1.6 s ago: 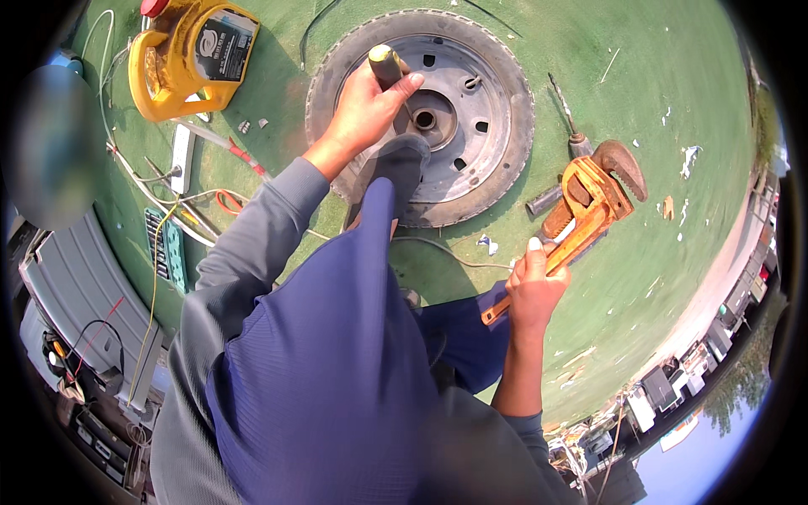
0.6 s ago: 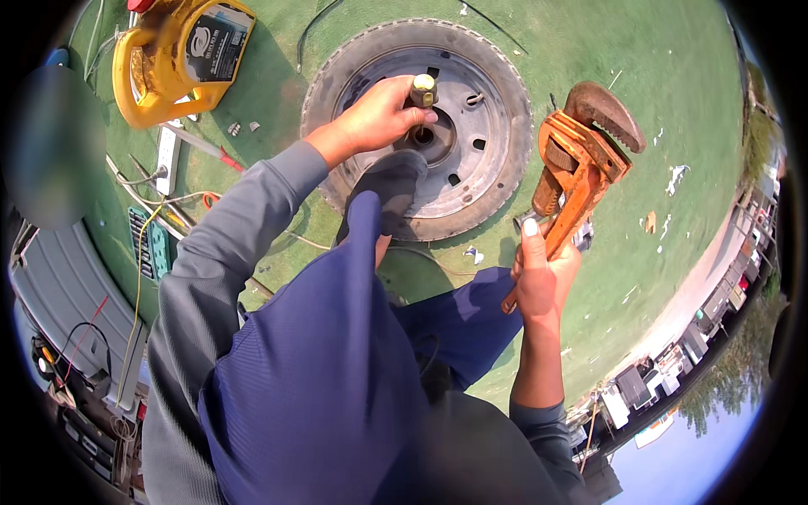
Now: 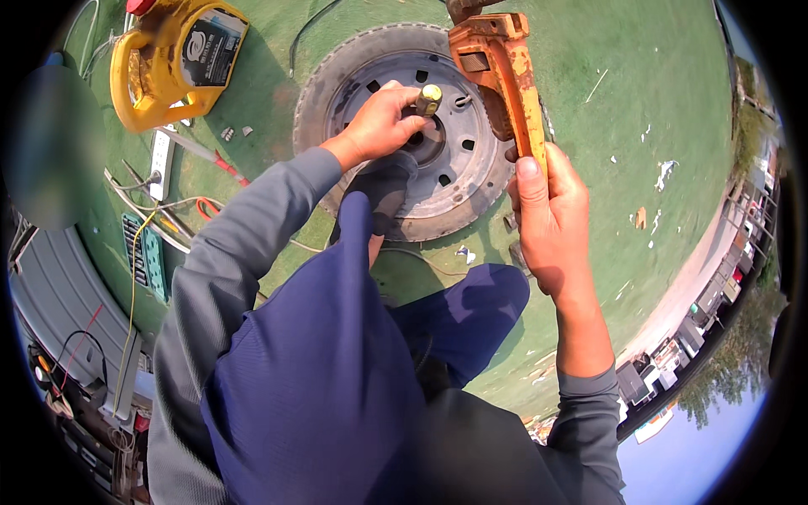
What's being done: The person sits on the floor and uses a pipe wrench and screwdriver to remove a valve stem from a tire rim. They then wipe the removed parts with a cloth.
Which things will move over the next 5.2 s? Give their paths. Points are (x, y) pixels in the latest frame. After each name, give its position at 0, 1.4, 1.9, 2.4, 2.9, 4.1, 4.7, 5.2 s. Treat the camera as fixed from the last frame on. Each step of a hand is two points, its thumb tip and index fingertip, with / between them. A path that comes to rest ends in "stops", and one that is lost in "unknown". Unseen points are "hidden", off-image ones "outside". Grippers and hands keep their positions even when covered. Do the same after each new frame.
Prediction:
orange pipe wrench: (515, 95) (513, 112) (512, 106) (528, 122) (559, 236) (444, 246) (427, 230) (476, 262)
yellow and black screwdriver: (428, 104) (436, 108) (437, 109) (429, 104) (426, 216) (420, 173) (423, 176) (425, 179)
left hand: (426, 126)/(427, 113) (430, 126)/(431, 112) (429, 123)/(434, 109) (425, 124)/(427, 113) (409, 235)/(439, 215) (414, 180)/(432, 161) (411, 173)/(430, 157) (413, 173)/(433, 159)
right hand: (524, 153)/(513, 158) (506, 130)/(512, 147) (498, 125)/(508, 151) (512, 145)/(516, 173) (543, 251)/(530, 275) (431, 269)/(435, 276) (417, 255)/(417, 264) (441, 272)/(439, 263)

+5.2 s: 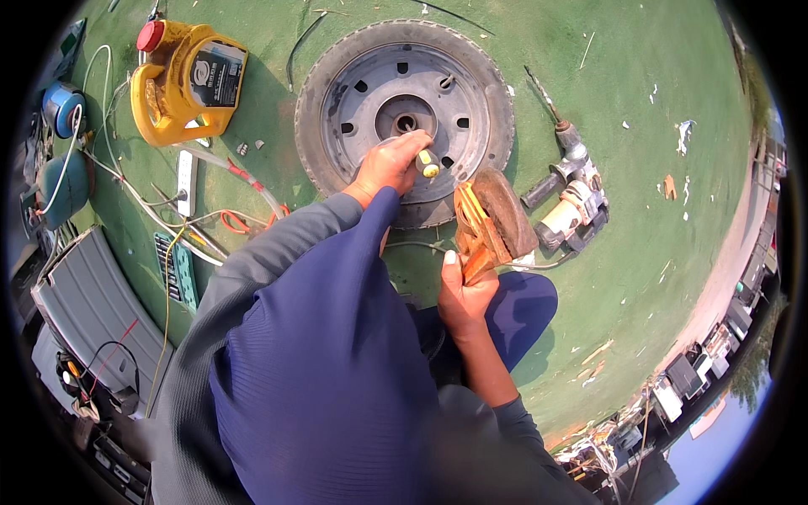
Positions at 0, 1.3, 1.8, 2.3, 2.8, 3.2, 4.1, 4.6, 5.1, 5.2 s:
orange pipe wrench: (485, 234) (504, 277) (461, 186) (536, 229) (531, 234) (525, 229) (546, 169) (580, 154) (512, 130) (626, 145)
yellow and black screwdriver: (425, 162) (433, 157) (421, 159) (385, 83) (422, 108) (427, 98) (440, 117) stops
left hand: (414, 159)/(429, 140) (418, 153)/(434, 135) (410, 153)/(425, 134) (403, 98)/(402, 87) (410, 120)/(430, 105) (416, 112)/(430, 106) (436, 131)/(441, 116) (433, 130)/(435, 114) (425, 137)/(425, 121) (424, 135)/(426, 119)
right hand: (448, 247)/(447, 239) (460, 249)/(460, 243) (453, 233)/(450, 244) (494, 245)/(490, 267) (487, 246)/(485, 270) (482, 246)/(479, 268) (513, 208)/(504, 210) (530, 185)/(527, 206) (488, 177)/(494, 199) (557, 180)/(547, 201)

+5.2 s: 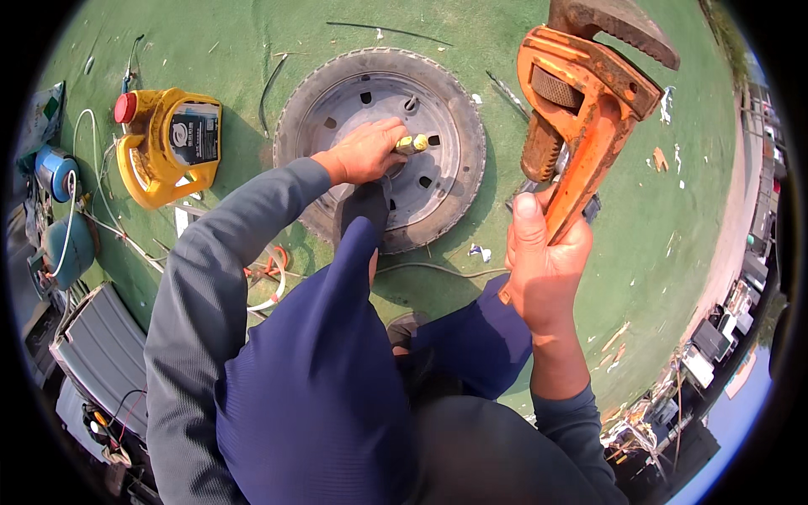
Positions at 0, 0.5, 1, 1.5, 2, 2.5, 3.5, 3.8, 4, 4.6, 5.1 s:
orange pipe wrench: (587, 145) (572, 151) (563, 145) (517, 213) (505, 219) (419, 190) (361, 187) (449, 210) (519, 220) (528, 256) (588, 282)
yellow and black screwdriver: (410, 144) (405, 139) (406, 144) (371, 103) (353, 169) (359, 168) (320, 179) (306, 183) (272, 177) (339, 246) (436, 281)
left hand: (401, 163)/(400, 147) (399, 155)/(400, 135) (397, 159)/(399, 140) (389, 126)/(385, 109) (371, 176)/(369, 156) (381, 163)/(369, 152) (385, 165)/(379, 157) (330, 164)/(321, 155) (299, 158)/(291, 146) (348, 238)/(373, 216) (427, 297)/(420, 275)
right hand: (517, 197)/(513, 218) (526, 196)/(519, 222) (498, 187)/(492, 218) (495, 224)/(497, 244) (499, 235)/(505, 260) (433, 230)/(449, 243) (379, 212)/(410, 220) (468, 251)/(464, 277) (518, 224)/(508, 238) (534, 274)/(541, 265) (591, 296)/(600, 290)

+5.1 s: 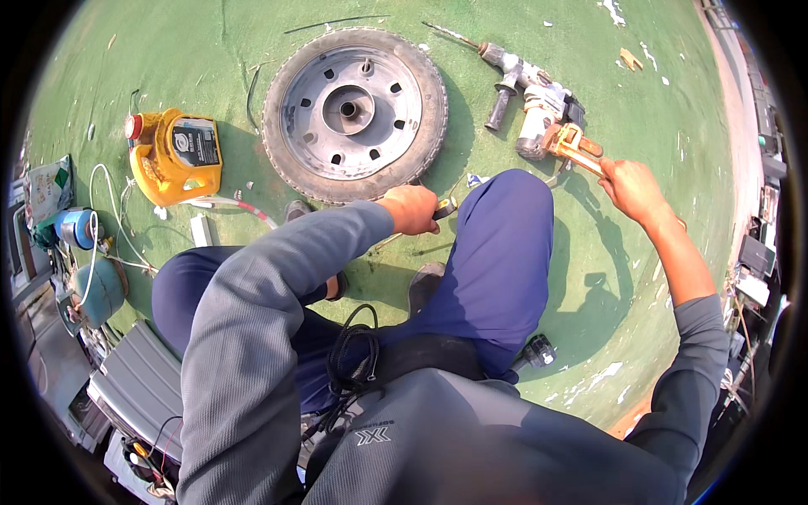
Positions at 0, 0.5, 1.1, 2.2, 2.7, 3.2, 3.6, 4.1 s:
orange pipe wrench: (586, 159) (516, 137) (509, 150) (486, 157) (464, 157) stops
yellow and black screwdriver: (437, 212) (450, 194) stops
wheel with grey rim and tire: (353, 115) (355, 113) (249, 80) (218, 78) hidden hidden hidden (213, 94)
left hand: (435, 234)/(423, 217) (426, 190)/(422, 181) (170, 3)/outside (158, 36)/(149, 23) unknown
right hand: (601, 181)/(607, 172) (527, 157)/(534, 146) (513, 163)/(520, 153) (507, 188)/(513, 176) (513, 185)/(520, 181) (496, 151)/(504, 154) (514, 157)/(521, 159) (521, 162)/(527, 164)

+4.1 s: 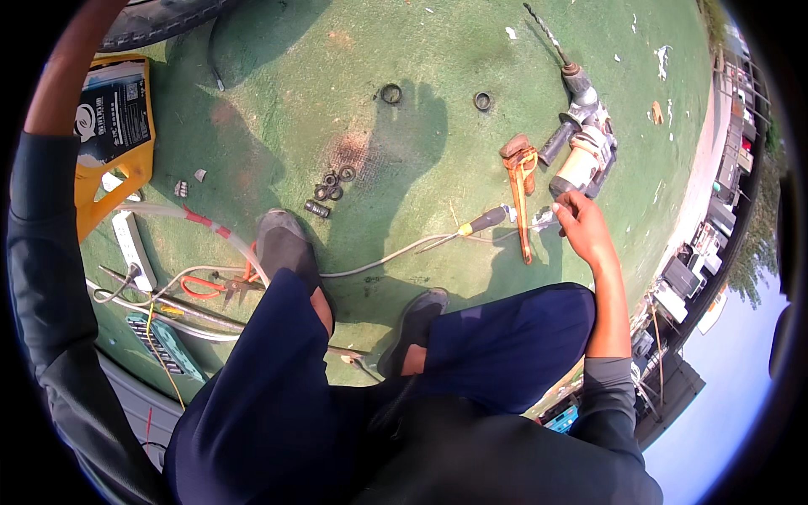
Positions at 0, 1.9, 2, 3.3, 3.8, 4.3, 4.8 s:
wheel with grey rim and tire: (158, 15) hidden hidden hidden hidden (127, 173) (127, 173)
small metal ring: (482, 101) (482, 101) (482, 101) (454, 120) (417, 133) (396, 156) (379, 139)
right hand: (559, 208)/(561, 209) (476, 144)/(487, 126) (471, 143)/(483, 124) (480, 119)/(444, 126) (435, 123)/(412, 138) (399, 167)/(418, 150) (426, 201)/(451, 171)

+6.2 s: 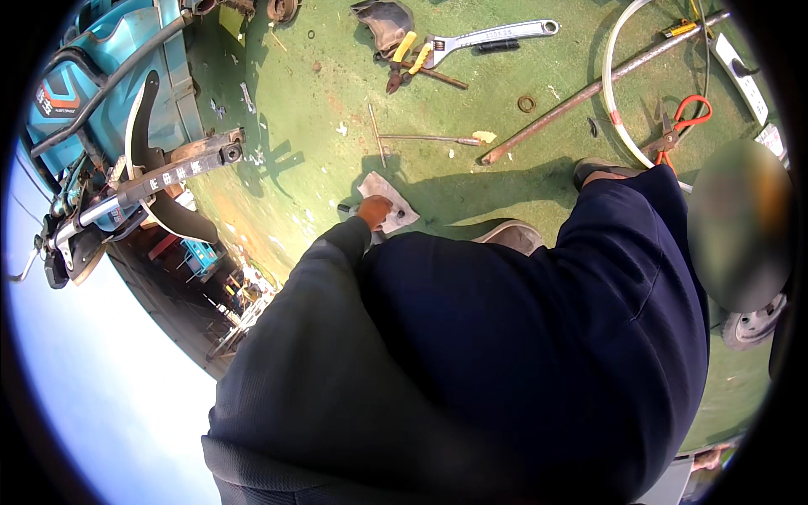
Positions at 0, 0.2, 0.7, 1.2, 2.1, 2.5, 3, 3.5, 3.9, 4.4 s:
off-white cloth: (389, 203) (386, 199) hidden hidden hidden hidden hidden hidden hidden (713, 121)
left hand: (391, 207)/(392, 206) (392, 199)/(394, 196) (646, 192)/(650, 190) (655, 195)/(659, 191) (651, 183)/(659, 185) (645, 181)/(653, 182) (645, 180)/(652, 180) (656, 185)/(664, 181) (663, 195)/(669, 188) (719, 125)/(722, 103)
right hand: (612, 256)/(626, 254) (617, 272)/(633, 274) (602, 279)/(617, 284) (600, 277)/(613, 284) (601, 276)/(615, 284) (599, 276)/(613, 281) (599, 274)/(615, 278) stops

